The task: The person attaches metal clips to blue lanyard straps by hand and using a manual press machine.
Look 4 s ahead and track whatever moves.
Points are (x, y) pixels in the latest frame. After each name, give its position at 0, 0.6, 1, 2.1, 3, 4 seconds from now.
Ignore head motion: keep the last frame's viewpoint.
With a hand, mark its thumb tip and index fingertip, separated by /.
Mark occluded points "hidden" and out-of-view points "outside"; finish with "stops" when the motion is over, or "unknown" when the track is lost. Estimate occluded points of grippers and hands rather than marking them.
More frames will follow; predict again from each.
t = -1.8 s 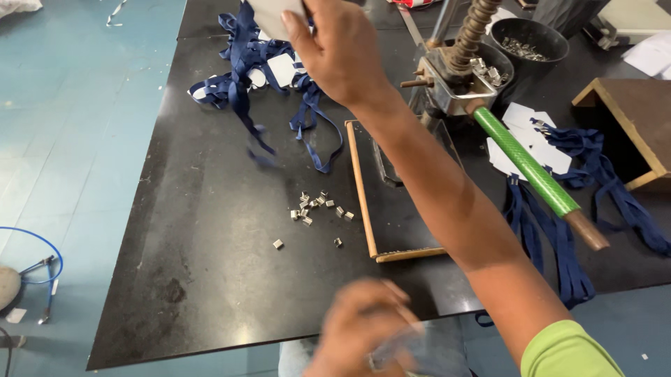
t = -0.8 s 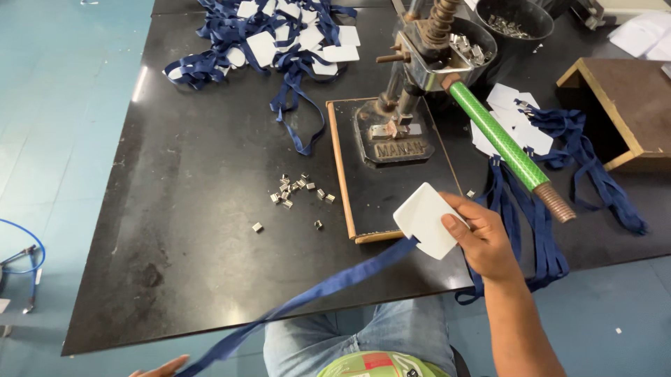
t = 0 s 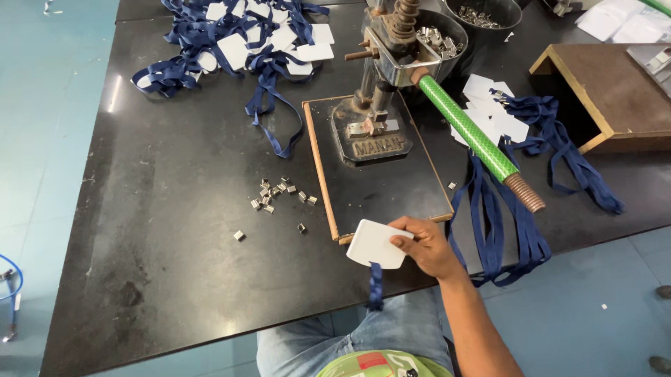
white card holder with blue lanyard: (379, 245) (374, 242) (373, 241) (335, 259) (281, 230) (320, 240)
left hand: (403, 308)/(399, 264) (390, 240)/(372, 205) (391, 236)/(366, 200) (333, 269)/(337, 257) (273, 247)/(281, 236) (310, 251)/(316, 245)
right hand: (392, 240)/(386, 237) (387, 238)/(380, 236) (387, 239)/(380, 236) (366, 252)/(352, 238) (502, 252)/(505, 229) (355, 281)/(345, 262)

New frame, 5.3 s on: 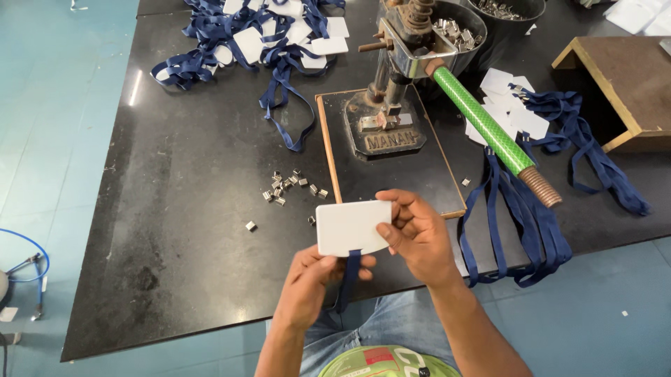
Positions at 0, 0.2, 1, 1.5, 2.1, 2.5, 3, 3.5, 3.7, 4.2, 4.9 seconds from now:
white card holder with blue lanyard: (354, 227) (357, 226) (297, 210) (318, 212) (371, 192) (372, 200) (369, 209) (360, 223) (341, 269) (351, 291) (357, 316)
left hand: (335, 255)/(353, 247) (340, 263)/(360, 256) (286, 229)/(303, 219) (297, 225)/(320, 219) (341, 264)/(358, 249) (349, 267)/(357, 232) (357, 239)/(369, 239) (356, 255)/(363, 257) (335, 282)/(338, 288) (346, 296)/(348, 300) (352, 320)/(353, 325)
right hand: (377, 230)/(377, 199) (383, 224)/(382, 195) (365, 281)/(370, 277) (367, 263)/(361, 236) (389, 192)/(389, 167) (391, 197)/(390, 173) (387, 208)/(385, 184) (381, 217)/(377, 194) (370, 225)/(362, 208) (292, 184)/(286, 181) (339, 244)/(329, 228)

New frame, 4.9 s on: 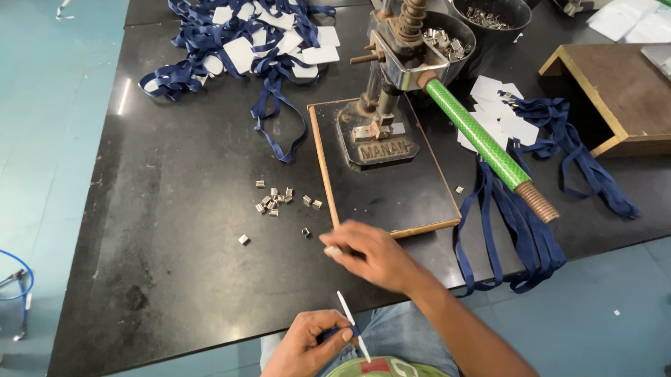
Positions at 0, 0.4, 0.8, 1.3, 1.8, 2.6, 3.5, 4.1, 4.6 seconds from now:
white card holder with blue lanyard: (353, 327) (370, 335) (372, 324) (372, 305) (348, 265) (343, 260) (341, 270) (335, 265) (325, 257)
small metal crimp clip: (332, 251) (380, 234) (374, 218) (370, 219) (354, 263) hidden (346, 279) hidden hidden
left hand: (349, 331)/(350, 337) (367, 344)/(364, 347) (369, 333)/(364, 336) (369, 315)/(365, 322) (345, 274)/(354, 275) (353, 283)/(354, 277) (343, 281)/(345, 281) (347, 280)/(348, 277) (347, 275)/(345, 271)
right hand: (333, 256)/(323, 240) (383, 244)/(382, 229) (383, 228)/(374, 205) (370, 226)/(371, 216) (361, 271)/(360, 257) (363, 285)/(358, 268) (396, 320)/(386, 303) (360, 286)/(353, 265) (353, 270)/(354, 257)

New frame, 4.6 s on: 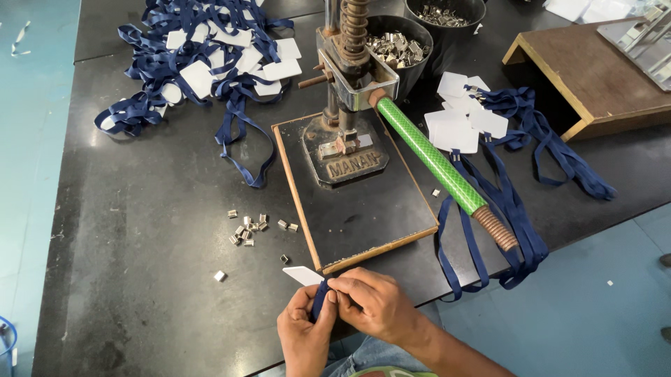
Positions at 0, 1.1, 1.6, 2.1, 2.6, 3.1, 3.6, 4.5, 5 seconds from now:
white card holder with blue lanyard: (309, 279) (330, 292) (360, 308) (351, 299) (348, 295) (362, 321) (377, 312) (355, 302) (352, 294)
left hand: (333, 294)/(331, 290) (324, 299)/(332, 301) (338, 310)/(343, 315) (316, 307)/(332, 318) (331, 316)/(340, 321) (337, 334)/(353, 339) (344, 328)/(356, 331) (335, 313)/(344, 315) (332, 318)/(334, 326)
right hand: (335, 293)/(334, 280) (353, 238)/(349, 218) (376, 344)/(340, 287) (368, 337)/(351, 299) (344, 330)/(333, 307) (358, 348)/(333, 285) (375, 299)/(363, 279) (351, 316)/(347, 297) (349, 327)/(344, 317)

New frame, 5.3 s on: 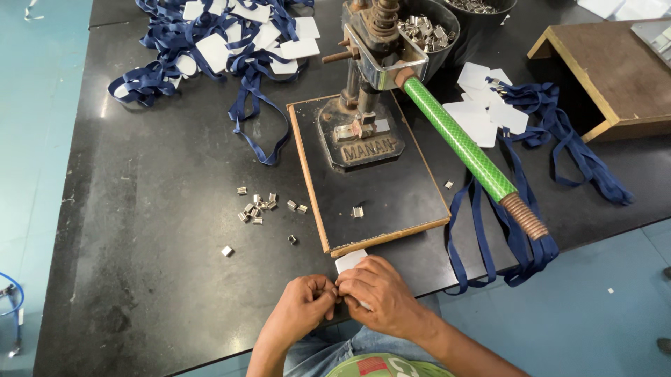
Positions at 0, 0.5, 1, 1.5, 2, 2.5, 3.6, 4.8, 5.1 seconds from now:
white card holder with blue lanyard: (354, 272) (349, 274) (348, 275) (352, 275) (355, 274) (354, 273) (386, 265) (409, 252) (392, 187)
left hand: (331, 295)/(332, 304) (337, 301)/(333, 309) (335, 305)/(331, 310) (328, 309)/(326, 307) (331, 307)/(325, 306) (333, 305)/(325, 306) (369, 215)/(359, 207) (394, 273)/(395, 256) (373, 215)/(375, 200)
right hand: (348, 299)/(344, 291) (346, 307)/(348, 302) (345, 313)/(343, 300) (341, 312)/(341, 301) (340, 312)/(345, 306) (340, 311)/(344, 305) (377, 301)/(386, 300) (409, 277)/(413, 273) (384, 217)/(386, 212)

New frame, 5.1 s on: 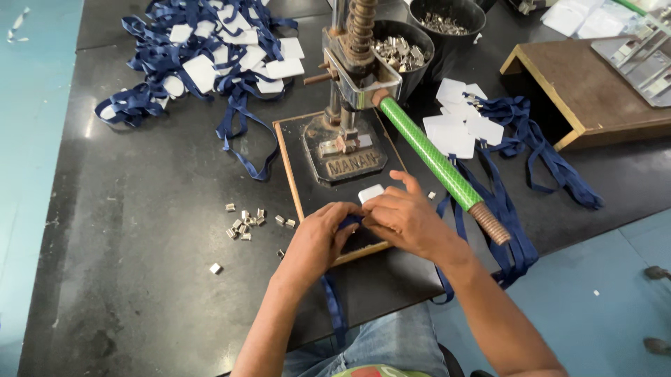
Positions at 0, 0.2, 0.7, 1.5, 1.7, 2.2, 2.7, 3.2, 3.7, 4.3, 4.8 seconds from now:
white card holder with blue lanyard: (373, 199) (365, 201) (366, 205) (365, 204) (365, 203) (364, 202) (365, 204) (359, 203) (357, 201) stops
left hand: (356, 227)/(358, 212) (349, 232)/(346, 222) (342, 232)/(342, 221) (338, 236)/(339, 229) (338, 234)/(339, 227) (343, 235)/(339, 229) (344, 236)/(335, 219) (337, 237)/(337, 225) stops
right hand: (367, 228)/(369, 223) (360, 230)/(360, 226) (357, 231)/(357, 221) (356, 235)/(353, 229) (354, 234)/(353, 230) (354, 231)/(351, 227) (357, 237)/(353, 221) (358, 236)/(354, 225) (352, 236)/(343, 222) (353, 236)/(350, 225) (347, 235)/(344, 224)

